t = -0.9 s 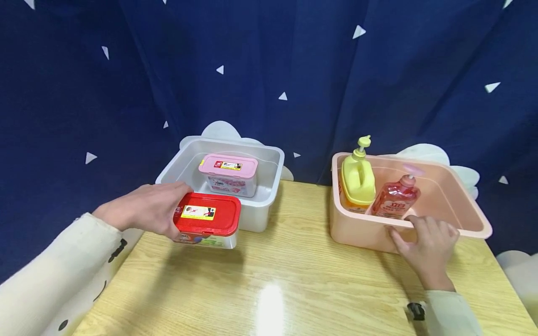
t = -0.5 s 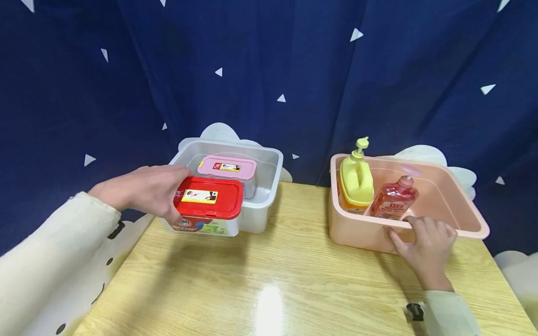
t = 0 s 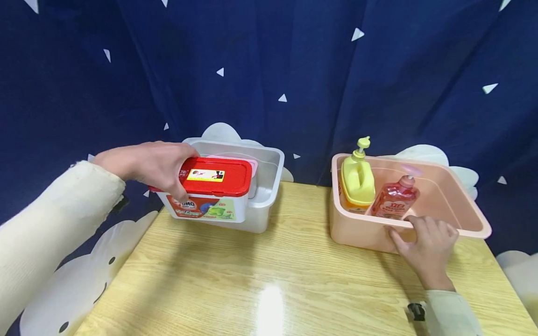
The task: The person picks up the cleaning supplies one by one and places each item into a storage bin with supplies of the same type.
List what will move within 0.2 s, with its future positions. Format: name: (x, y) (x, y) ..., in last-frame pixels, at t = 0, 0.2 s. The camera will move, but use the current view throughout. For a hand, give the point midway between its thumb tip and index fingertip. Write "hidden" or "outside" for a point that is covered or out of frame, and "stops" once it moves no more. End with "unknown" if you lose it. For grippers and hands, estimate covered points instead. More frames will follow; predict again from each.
red-lidded laundry pod box: (207, 188) (207, 175)
left hand: (196, 182) (197, 169)

